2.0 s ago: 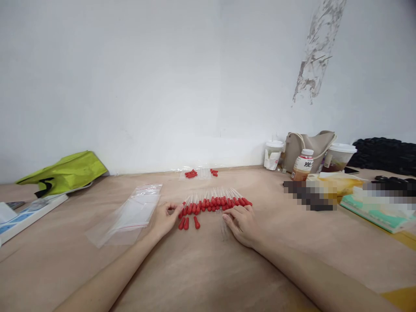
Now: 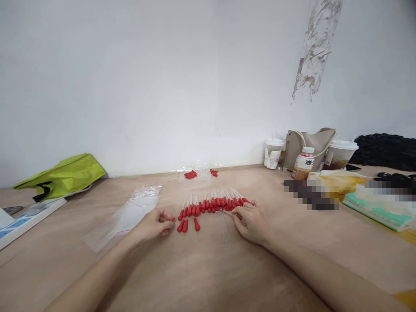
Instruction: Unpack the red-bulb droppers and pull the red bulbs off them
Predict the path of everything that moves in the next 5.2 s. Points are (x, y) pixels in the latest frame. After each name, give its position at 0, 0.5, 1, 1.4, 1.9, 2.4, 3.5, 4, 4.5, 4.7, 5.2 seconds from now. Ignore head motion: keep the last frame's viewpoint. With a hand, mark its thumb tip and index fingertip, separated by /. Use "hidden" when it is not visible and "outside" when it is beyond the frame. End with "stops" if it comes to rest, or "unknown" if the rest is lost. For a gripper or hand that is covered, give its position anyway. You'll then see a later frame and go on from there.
red rubber bulb: (172, 219) (182, 228) (182, 228) (182, 228) (182, 228) (182, 228) (182, 228) (182, 228) (182, 228) hidden hidden
red rubber bulb: (181, 215) (181, 215) (181, 215) (184, 211) (180, 220) (203, 243) (203, 252) (171, 215) (175, 222) (185, 226) hidden
clear glass dropper tube: (228, 213) (227, 218) (223, 224) hidden hidden hidden hidden hidden hidden hidden hidden
clear glass dropper tube: hidden hidden hidden hidden (192, 209) (217, 240) (214, 251) (225, 213) (217, 219) (216, 222) (215, 229)
left hand: (175, 223)/(172, 221) (187, 224)/(178, 223) (187, 215)/(183, 213) (193, 215)/(192, 211) (180, 223)/(180, 213) (198, 245)/(201, 237) (200, 252)/(201, 257) (173, 218)/(177, 215) (181, 222)/(178, 222) (189, 224)/(185, 224) (192, 217)/(190, 214)
right hand: (236, 214)/(234, 217) (234, 219)/(229, 218) (228, 226)/(222, 218) (235, 211)/(228, 209) (240, 220)/(235, 212) (222, 242)/(217, 233) (222, 250)/(225, 254) (235, 218)/(229, 216) (217, 222)/(217, 226) (216, 225)/(218, 228) (210, 240)/(215, 228)

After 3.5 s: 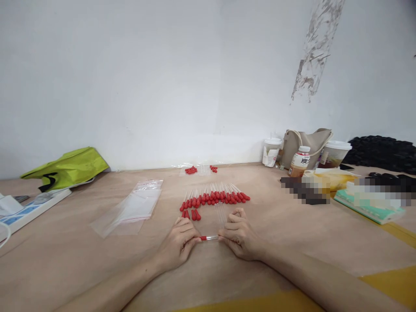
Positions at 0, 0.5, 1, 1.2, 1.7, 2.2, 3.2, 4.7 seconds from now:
red rubber bulb: (203, 238) (173, 205) (176, 212) (186, 215) hidden hidden hidden hidden
red rubber bulb: hidden hidden hidden hidden hidden (193, 201) (202, 218) (174, 197)
clear glass dropper tube: (213, 237) (223, 205) (216, 210) (215, 213) (213, 219) hidden hidden hidden
clear glass dropper tube: hidden hidden hidden hidden hidden hidden (214, 218) (218, 211)
left hand: (200, 238)/(201, 243) (175, 208)/(179, 206) (182, 212)/(179, 213) (189, 214)/(186, 214) (193, 208)/(190, 205) (203, 204)/(193, 202) (198, 219)/(198, 220) (172, 201)/(177, 197)
right hand: (221, 237)/(223, 241) (233, 209)/(227, 208) (216, 213)/(216, 217) (215, 216)/(217, 219) (209, 229)/(214, 219) (212, 222)/(215, 213) (219, 224)/(213, 214) (222, 211)/(220, 212)

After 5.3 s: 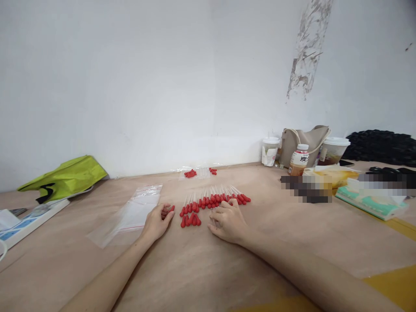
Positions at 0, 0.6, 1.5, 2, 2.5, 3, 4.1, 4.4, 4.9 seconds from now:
red rubber bulb: (183, 211) (182, 211) (207, 226) (207, 229) (208, 234) (165, 203) (168, 211) (168, 212) hidden
clear glass dropper tube: hidden hidden (219, 224) (215, 228) (215, 234) (220, 208) (212, 223) (213, 226) hidden
left hand: (173, 211)/(171, 207) (182, 212)/(178, 215) (201, 226)/(204, 226) (208, 231)/(208, 227) (199, 231)/(200, 236) (165, 206)/(166, 200) (174, 213)/(173, 207) (173, 215)/(172, 207) (196, 207)/(190, 209)
right hand: (211, 224)/(215, 224) (218, 215)/(220, 213) (220, 225)/(216, 218) (218, 228)/(215, 228) (224, 229)/(225, 233) (225, 210)/(220, 210) (203, 234)/(213, 226) (214, 219)/(221, 220) (236, 208)/(241, 217)

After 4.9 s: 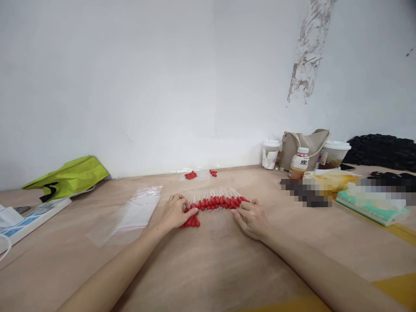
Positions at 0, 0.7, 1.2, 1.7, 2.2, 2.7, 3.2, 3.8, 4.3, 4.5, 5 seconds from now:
red rubber bulb: (188, 207) (196, 221) (203, 225) (204, 232) (203, 234) (163, 199) (167, 210) hidden hidden hidden (167, 210)
red rubber bulb: hidden hidden hidden hidden hidden (181, 210) (181, 210) (182, 209) (182, 206) (179, 205) (199, 227)
clear glass dropper tube: hidden (212, 221) (215, 226) (213, 232) (212, 234) (220, 212) (209, 220) (208, 224) hidden hidden hidden
clear glass dropper tube: hidden hidden hidden hidden hidden hidden hidden hidden (189, 196) (189, 195) (214, 227)
left hand: (196, 208)/(189, 210) (191, 224)/(193, 220) (203, 231)/(206, 221) (205, 232)/(204, 234) (202, 233)/(205, 238) (166, 203)/(169, 198) (169, 207)/(166, 209) (182, 206)/(177, 208) (182, 204)/(179, 208) (182, 205)/(180, 206) (202, 230)/(199, 229)
right hand: (235, 210)/(240, 219) (222, 231)/(217, 214) (217, 227)/(215, 227) (216, 231)/(217, 234) (218, 234)/(219, 236) (224, 216)/(220, 216) (209, 218)/(211, 222) (200, 237)/(208, 225) (231, 215)/(231, 217) (233, 214)/(230, 208) (220, 231)/(216, 222)

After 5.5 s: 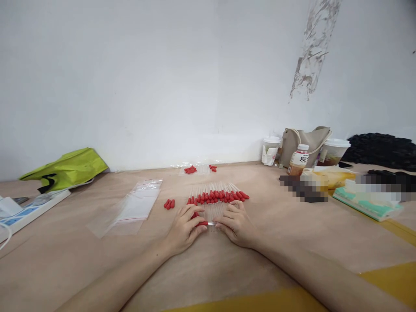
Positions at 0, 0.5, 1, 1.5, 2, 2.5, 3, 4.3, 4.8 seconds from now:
red rubber bulb: (203, 224) (203, 227) (201, 229) (161, 194) (169, 198) hidden hidden hidden hidden
red rubber bulb: hidden hidden hidden hidden hidden hidden hidden (186, 200) (194, 209)
clear glass dropper tube: (213, 224) (212, 228) (210, 228) (219, 208) (206, 212) (205, 219) hidden hidden hidden
left hand: (205, 226)/(207, 223) (202, 228)/(202, 231) (196, 228)/(198, 232) (162, 196)/(165, 192) (173, 200)/(172, 196) (187, 213)/(191, 208) (194, 217)/(195, 218) (188, 200)/(182, 205) (190, 211)/(192, 211)
right hand: (217, 223)/(214, 222) (218, 227)/(215, 228) (222, 226)/(219, 229) (225, 210)/(220, 210) (207, 213)/(207, 213) (206, 216)/(210, 212) (231, 207)/(232, 208) (232, 210)/(232, 212) (219, 216)/(216, 198)

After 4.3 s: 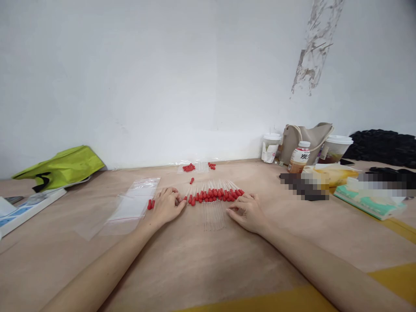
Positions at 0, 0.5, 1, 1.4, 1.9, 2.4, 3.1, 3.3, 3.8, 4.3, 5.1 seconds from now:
red rubber bulb: (184, 199) (192, 208) (199, 208) (202, 214) (202, 216) (197, 215) (157, 193) (157, 196) (154, 203) hidden hidden
red-bulb glass dropper: hidden hidden hidden hidden hidden hidden hidden hidden (191, 199) (191, 200) (197, 210)
clear glass dropper tube: hidden (205, 207) (210, 208) (211, 214) (211, 215) (212, 213) (225, 211) (224, 216) hidden hidden hidden
left hand: (185, 199)/(179, 205) (187, 211)/(189, 211) (199, 215)/(201, 204) (204, 216)/(203, 215) (202, 215)/(198, 219) (192, 214)/(193, 219) (158, 196)/(156, 190) (161, 198)/(157, 194) (157, 191)/(154, 192) (193, 197)/(185, 204) (188, 215)/(188, 215)
right hand: (230, 209)/(231, 211) (217, 216)/(214, 197) (214, 210)/(211, 209) (216, 213)/(215, 214) (217, 215)/(218, 216) (225, 211)/(224, 214) (228, 208)/(226, 209) (222, 221)/(222, 210) (223, 220)/(221, 208) (229, 204)/(231, 213) (222, 215)/(219, 199)

